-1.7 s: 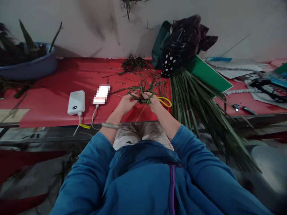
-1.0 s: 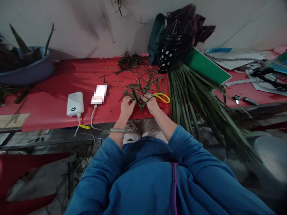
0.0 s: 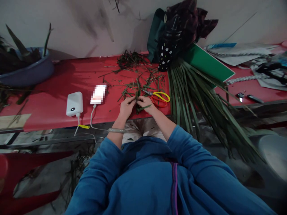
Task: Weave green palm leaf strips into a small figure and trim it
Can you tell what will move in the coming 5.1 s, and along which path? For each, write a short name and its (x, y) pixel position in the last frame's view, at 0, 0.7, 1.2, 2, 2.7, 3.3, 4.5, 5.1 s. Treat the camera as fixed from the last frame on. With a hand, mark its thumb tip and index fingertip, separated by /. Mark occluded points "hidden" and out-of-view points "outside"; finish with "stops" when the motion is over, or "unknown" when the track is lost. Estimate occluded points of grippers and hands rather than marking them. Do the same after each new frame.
left hand: (135, 101)/(136, 97) (137, 102)/(136, 101) (139, 105)/(139, 104) (137, 104)/(137, 104) (137, 105)/(137, 104) (138, 103)/(140, 100) (137, 102)/(138, 102) (133, 101)/(133, 102)
right hand: (137, 102)/(136, 102) (137, 99)/(137, 100) (138, 98)/(138, 98) (139, 103)/(139, 101) (141, 103)/(138, 101) (141, 101)/(140, 99) (140, 102)/(139, 101) (145, 101)/(144, 102)

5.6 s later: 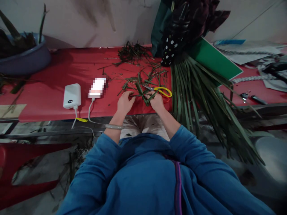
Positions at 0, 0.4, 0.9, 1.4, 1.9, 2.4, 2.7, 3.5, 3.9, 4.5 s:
left hand: (135, 98)/(134, 94) (141, 102)/(143, 95) (139, 101)/(142, 98) (139, 101)/(141, 97) (138, 99)/(140, 98) (138, 100)/(140, 99) (137, 100)/(140, 99) (142, 97)/(141, 97) (140, 97)/(140, 97) (135, 93)/(135, 91)
right hand: (146, 95)/(146, 95) (144, 96)/(144, 96) (144, 97)/(144, 96) (144, 97)/(143, 97) (144, 98)/(140, 97) (142, 100)/(140, 98) (142, 100)/(140, 98) (143, 99)/(142, 96) (143, 100)/(140, 98) (144, 97)/(142, 97)

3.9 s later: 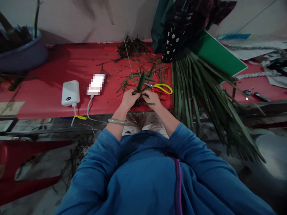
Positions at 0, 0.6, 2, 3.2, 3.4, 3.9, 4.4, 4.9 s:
woven green palm leaf figure: (139, 94) (140, 94) (141, 93) (121, 78) (113, 61) (119, 60) (140, 88) (140, 90)
left hand: (140, 94)/(140, 94) (134, 90)/(135, 88) (141, 100)/(135, 84) (129, 80)/(126, 76) (119, 70)/(119, 71) (119, 69)/(122, 71) (138, 91)/(137, 90) (141, 95)/(139, 92)
right hand: (143, 97)/(140, 96) (143, 94)/(141, 94) (145, 91)/(145, 90) (142, 95)/(143, 89) (142, 94)/(143, 90) (143, 94)/(142, 92) (146, 88)/(143, 90) (146, 88)/(145, 87)

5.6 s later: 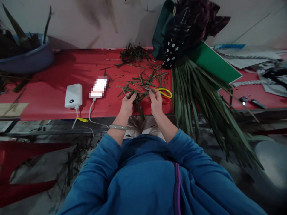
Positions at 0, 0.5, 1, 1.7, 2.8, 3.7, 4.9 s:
left hand: (137, 94)/(135, 95) (139, 96)/(138, 95) (139, 96)/(138, 95) (139, 97)/(138, 95) stops
right hand: (151, 92)/(151, 88) (142, 96)/(140, 94) (140, 95)/(139, 94) (141, 94)/(139, 92) (142, 94)/(141, 96) (143, 95)/(143, 97) (144, 94)/(144, 95)

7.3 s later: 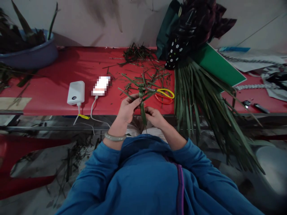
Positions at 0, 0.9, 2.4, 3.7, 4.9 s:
woven green palm leaf figure: (141, 96) (140, 97) (141, 98) (143, 99) (128, 96)
left hand: (141, 99)/(141, 96) (140, 99)/(138, 97) (144, 99)/(144, 96) (145, 100)/(145, 99) (125, 91)/(125, 91)
right hand: (142, 114)/(141, 114) (143, 118)/(140, 118) (147, 97)/(145, 92) (146, 97)/(145, 97) (134, 125)/(134, 125)

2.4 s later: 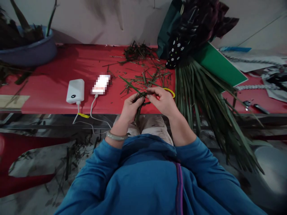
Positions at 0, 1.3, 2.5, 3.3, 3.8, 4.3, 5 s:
woven green palm leaf figure: (142, 97) (143, 98) (129, 95) (130, 98) (132, 94) (132, 95) (135, 93)
left hand: (145, 98)/(145, 95) (145, 99)/(145, 98) (126, 89)/(126, 89) (130, 92)/(128, 93) (131, 91)/(130, 88) (132, 93)/(130, 90) (135, 93)/(133, 90)
right hand: (148, 96)/(145, 91) (147, 96)/(145, 97) (135, 125)/(134, 124) (131, 129)/(131, 131) (140, 120)/(137, 114) (147, 135)/(140, 125) (137, 92)/(136, 91)

